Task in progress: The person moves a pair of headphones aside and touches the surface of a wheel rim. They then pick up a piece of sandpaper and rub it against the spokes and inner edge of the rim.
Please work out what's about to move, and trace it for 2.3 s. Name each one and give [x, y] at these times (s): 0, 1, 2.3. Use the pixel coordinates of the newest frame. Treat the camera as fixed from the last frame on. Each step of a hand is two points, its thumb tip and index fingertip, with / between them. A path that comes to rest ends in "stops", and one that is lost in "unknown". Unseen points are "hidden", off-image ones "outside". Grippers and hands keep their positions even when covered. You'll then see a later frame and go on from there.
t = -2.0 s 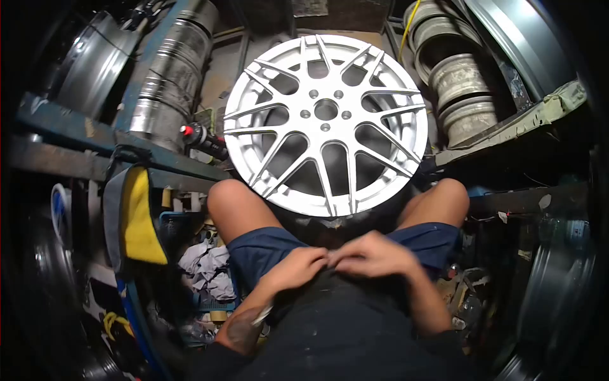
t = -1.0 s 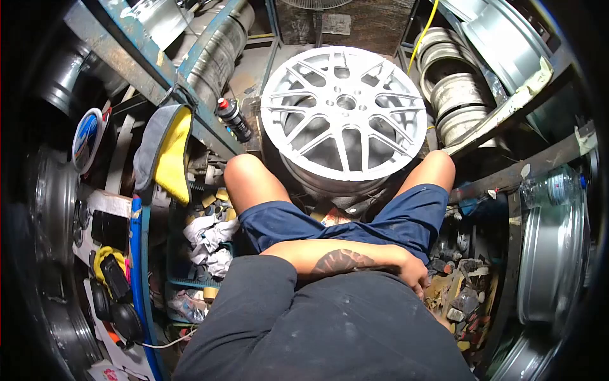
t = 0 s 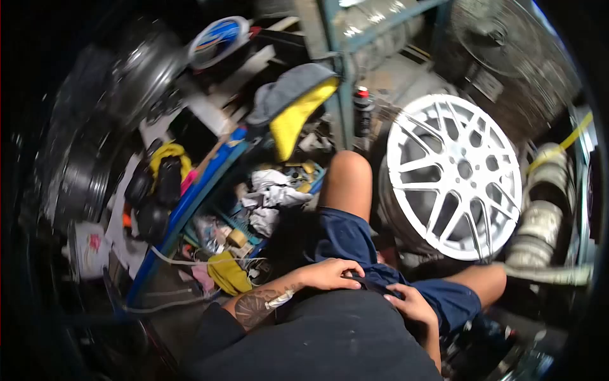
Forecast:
black and orange headphones: [146, 211] [146, 211] [477, 278]
left hand: [357, 286]/[358, 276] [138, 185]/[123, 188] [450, 251]/[461, 269]
right hand: [386, 299]/[387, 292] [442, 292]/[443, 276] [477, 328]/[504, 293]

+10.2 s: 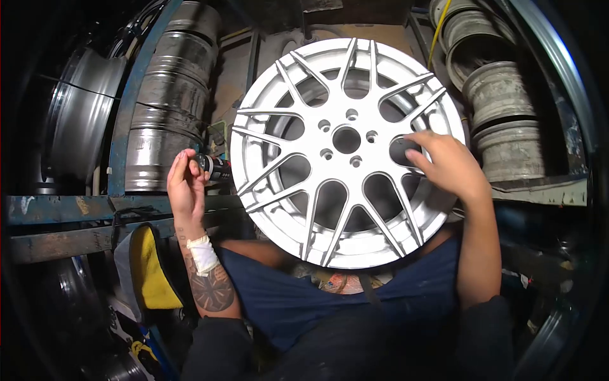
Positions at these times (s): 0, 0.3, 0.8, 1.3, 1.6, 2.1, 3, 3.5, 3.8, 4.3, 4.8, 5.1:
left hand: [181, 153]/[192, 151] [218, 143]/[215, 135] [246, 152]/[228, 129] [212, 159]/[224, 141] [218, 161]/[247, 142] [207, 222]/[209, 205] [261, 245]/[272, 232] [339, 344]/outside [351, 343]/outside [327, 335]/[339, 359] [346, 280]/[337, 280] [386, 277]/[373, 275]
right hand: [413, 155]/[412, 140] [418, 162]/[417, 147] [416, 159]/[417, 146] [423, 157]/[422, 145] [413, 155]/[411, 143] [412, 157]/[409, 142] [398, 165]/[402, 157] [396, 162]/[401, 159] [397, 163]/[400, 158] [399, 165]/[397, 154] [402, 162]/[404, 150] [404, 164]/[407, 153]

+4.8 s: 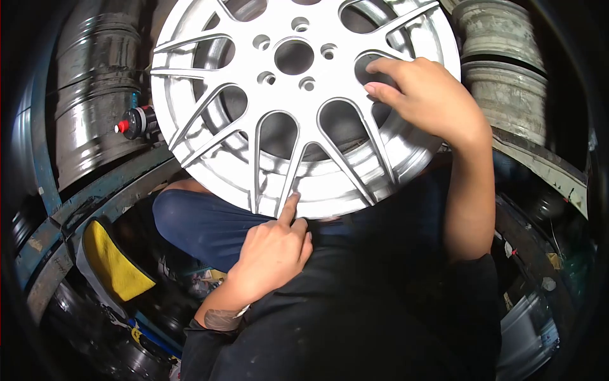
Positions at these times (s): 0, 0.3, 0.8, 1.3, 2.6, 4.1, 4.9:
left hand: [305, 238]/[295, 237] [353, 232]/[337, 228] [313, 242]/[299, 243] [366, 228]/[348, 233] [334, 247]/[316, 243] [257, 223]/[258, 213] [205, 243]/[197, 234]
right hand: [374, 88]/[377, 72] [376, 92]/[381, 75] [374, 100]/[387, 91] [380, 89]/[383, 74] [373, 88]/[376, 71] [349, 139]/[366, 121] [397, 137]/[401, 105]

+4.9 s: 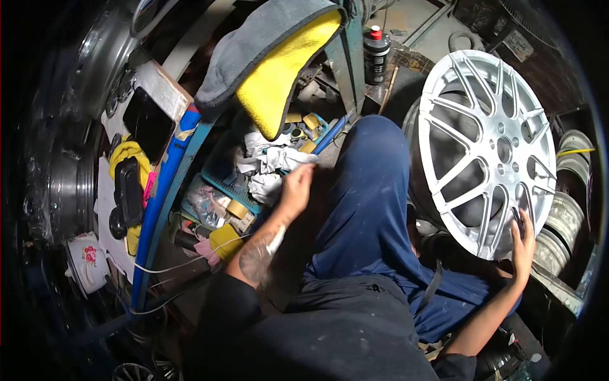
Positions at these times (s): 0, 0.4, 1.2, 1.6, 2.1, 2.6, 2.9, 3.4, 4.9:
small yellow-backed sandpaper piece: hidden hidden [441, 266] [493, 267] [475, 254] [465, 262] [466, 263] [461, 262] [465, 245]
left hand: [317, 173]/[314, 159] [289, 117]/[282, 120] [427, 251]/[429, 243] [493, 259]/[493, 252] [478, 244]/[479, 236] [468, 247]/[466, 245] [469, 249]/[471, 246] [459, 252]/[463, 251] [466, 248]/[472, 219]
right hand: [516, 224]/[523, 212] [517, 295]/[519, 290] [456, 265]/[465, 240] [482, 273]/[491, 272] [465, 264]/[478, 259] [478, 259]/[477, 254] [476, 258]/[477, 253] [468, 263]/[470, 255] [464, 253]/[467, 251]

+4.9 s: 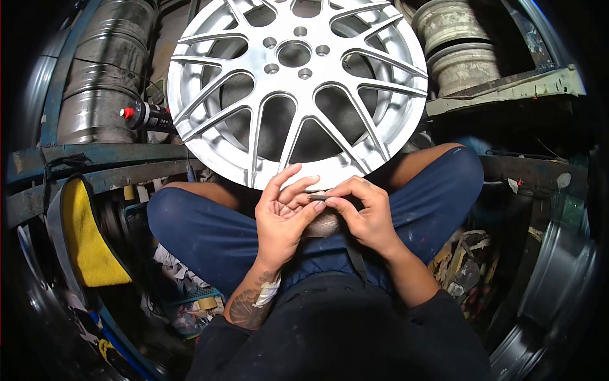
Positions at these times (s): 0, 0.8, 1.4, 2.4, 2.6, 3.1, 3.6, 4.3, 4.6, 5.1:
small yellow-backed sandpaper piece: [320, 196] [353, 165] [337, 179] [325, 199] [319, 208] [315, 216] [315, 213] [327, 197] [335, 197] [328, 198]
left hand: [318, 202]/[300, 167] [345, 186]/[328, 158] [342, 215]/[331, 192] [326, 216]/[319, 212] [318, 211]/[316, 207] [311, 215]/[312, 214] [313, 216]/[311, 210] [324, 225]/[319, 210] [326, 230]/[326, 211] [321, 227]/[317, 227]
right hand: [329, 202]/[333, 196] [358, 174]/[355, 166] [342, 183]/[342, 177] [332, 201]/[331, 194] [326, 210]/[325, 203] [321, 218]/[319, 213] [321, 215]/[317, 211] [333, 201]/[330, 193] [346, 201]/[343, 193] [338, 203]/[338, 198]

